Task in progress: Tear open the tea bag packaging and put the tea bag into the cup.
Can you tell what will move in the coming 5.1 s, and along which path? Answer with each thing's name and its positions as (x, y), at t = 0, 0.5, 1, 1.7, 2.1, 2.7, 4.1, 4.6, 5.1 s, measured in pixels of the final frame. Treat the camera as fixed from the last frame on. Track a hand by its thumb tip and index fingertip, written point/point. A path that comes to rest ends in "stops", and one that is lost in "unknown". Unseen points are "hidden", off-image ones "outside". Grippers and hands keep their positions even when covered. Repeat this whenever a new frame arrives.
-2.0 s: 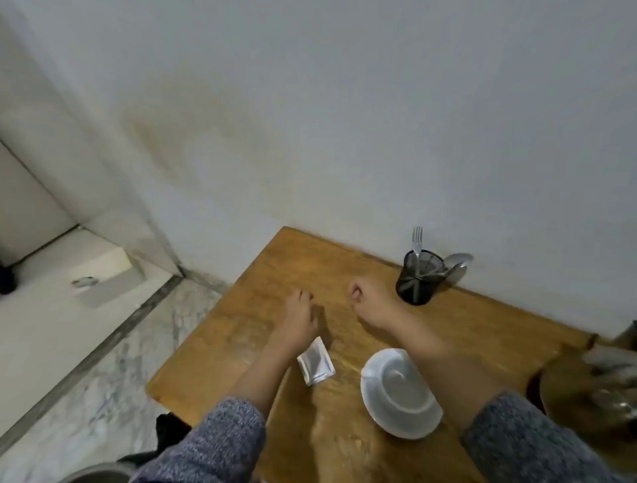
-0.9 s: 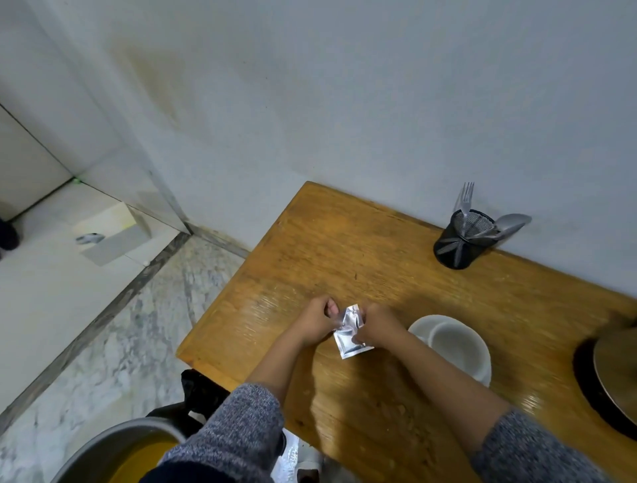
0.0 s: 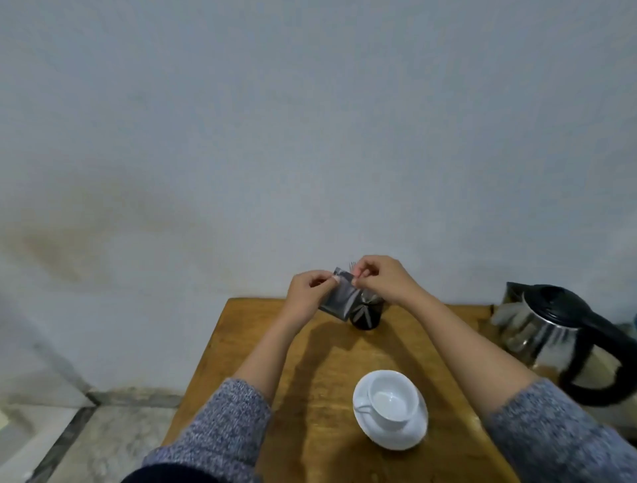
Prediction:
silver foil sachet: (340, 295) (349, 278) (339, 276) (329, 278) (323, 278) (315, 284) (295, 271) (277, 279) (247, 322)
narrow silver foil strip: hidden hidden hidden hidden hidden hidden hidden (305, 283) (284, 386)
left hand: (336, 278)/(340, 282) (350, 258)/(354, 261) (344, 257)/(345, 257) (330, 257)/(331, 259) (322, 256)/(328, 259) (314, 262)/(320, 265) (291, 250)/(298, 252) (272, 259)/(278, 264) (238, 304)/(242, 303)
right hand: (355, 284)/(354, 280) (359, 254)/(356, 256) (349, 253)/(349, 254) (339, 253)/(334, 255) (333, 251)/(330, 257) (326, 259)/(323, 263) (318, 268)/(314, 274) (312, 268)/(311, 276) (306, 376)/(299, 371)

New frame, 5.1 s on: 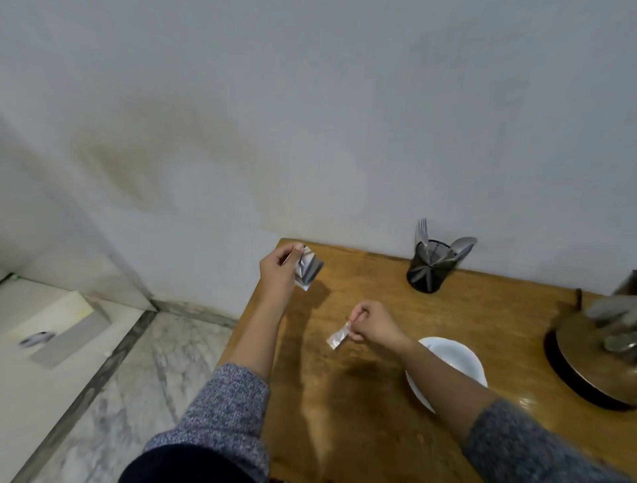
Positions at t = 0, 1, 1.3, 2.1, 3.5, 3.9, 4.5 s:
silver foil sachet: (308, 268) (442, 293) (485, 325) (460, 353) (456, 351) (455, 352) (403, 309)
narrow silver foil strip: (338, 337) (336, 353) stops
left hand: (300, 248)/(304, 247) (441, 275)/(442, 272) (469, 321)/(474, 313) (450, 347)/(453, 349) (448, 343)/(449, 339) (447, 346)/(451, 345) (388, 315)/(391, 313)
right hand: (360, 331)/(355, 325) (438, 311)/(442, 314) (494, 333)/(495, 330) (472, 343)/(466, 346) (470, 354)/(473, 358) (467, 355)/(470, 355) (423, 319)/(422, 316)

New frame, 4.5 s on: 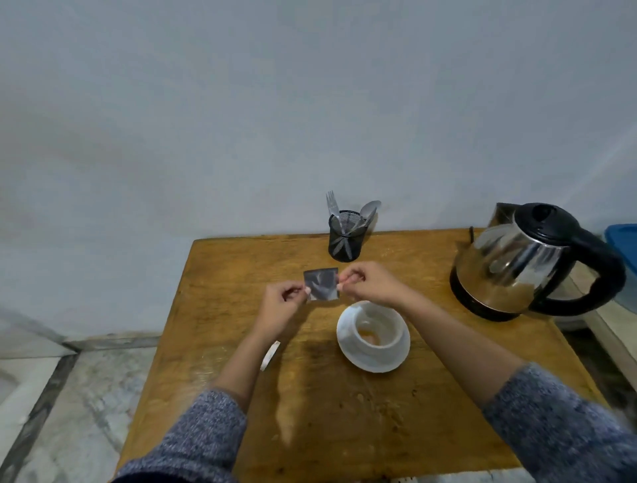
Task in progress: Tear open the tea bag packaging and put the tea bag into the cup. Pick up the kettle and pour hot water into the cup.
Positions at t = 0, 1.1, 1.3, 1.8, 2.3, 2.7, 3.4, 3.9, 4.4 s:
silver foil sachet: (321, 284) (263, 370) stops
steel electric kettle with black handle: (515, 263) (515, 263) (515, 263) (515, 263) (515, 263) (508, 261) (512, 252) (471, 276) (459, 303)
left hand: (308, 293)/(311, 291) (251, 380)/(253, 363) (254, 380)/(256, 373) (350, 324)/(357, 321) (347, 324)/(356, 332) (349, 328)/(357, 329) (353, 329)/(360, 328) (351, 327)/(361, 330) (349, 325)/(359, 326)
right hand: (340, 289)/(339, 286) (274, 368)/(271, 365) (285, 372)/(276, 365) (531, 205)/(519, 195) (624, 252)/(592, 258) (612, 264)/(601, 272) (613, 236)/(601, 249) (562, 234)/(554, 262) (531, 248)/(526, 282)

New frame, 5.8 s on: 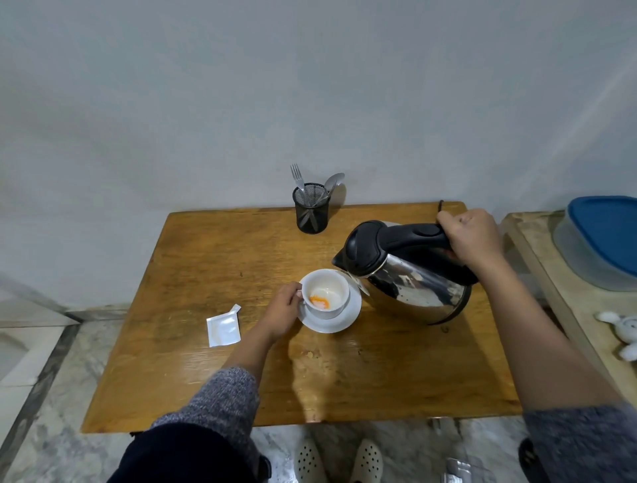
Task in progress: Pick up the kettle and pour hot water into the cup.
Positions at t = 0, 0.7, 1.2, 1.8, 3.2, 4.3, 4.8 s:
steel electric kettle with black handle: (403, 273) (403, 273) (414, 281) (413, 280) (408, 281) stops

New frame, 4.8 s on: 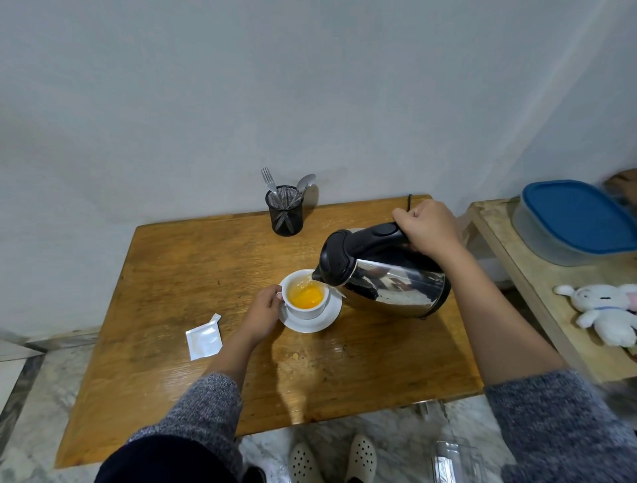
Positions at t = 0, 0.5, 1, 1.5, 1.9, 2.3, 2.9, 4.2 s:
steel electric kettle with black handle: (381, 274) (384, 273) (382, 273) (381, 273) (378, 273) (381, 272) (390, 272) (460, 217)
right hand: (397, 212)/(411, 237) (400, 213)/(417, 235) (397, 212)/(413, 235) (395, 211)/(409, 234) (389, 209)/(405, 231) (397, 210)/(413, 231) (418, 214)/(430, 239) (530, 227)/(518, 232)

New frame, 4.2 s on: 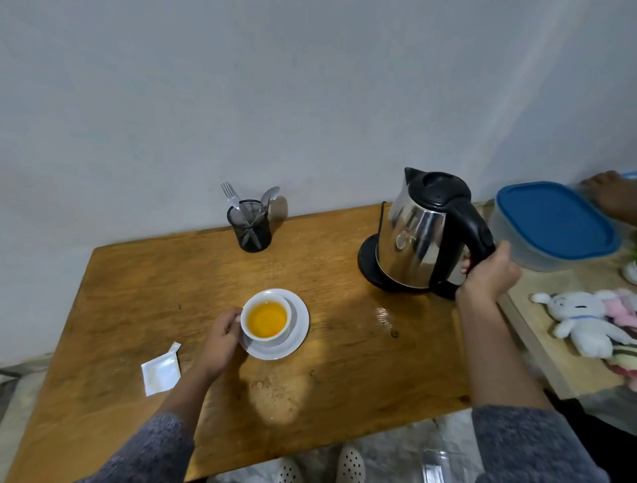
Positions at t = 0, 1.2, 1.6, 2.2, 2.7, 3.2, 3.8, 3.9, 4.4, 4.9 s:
steel electric kettle with black handle: (423, 233) (405, 229) (407, 230) (406, 230) (399, 232) (406, 232) (409, 233) stops
right hand: (495, 243)/(481, 250) (478, 228)/(472, 236) (482, 227)/(473, 238) (483, 224)/(474, 233) (475, 227)/(471, 235) (485, 229)/(480, 236) (488, 227)/(479, 236) (486, 229)/(477, 238) (492, 218)/(484, 227) (494, 213)/(478, 212)

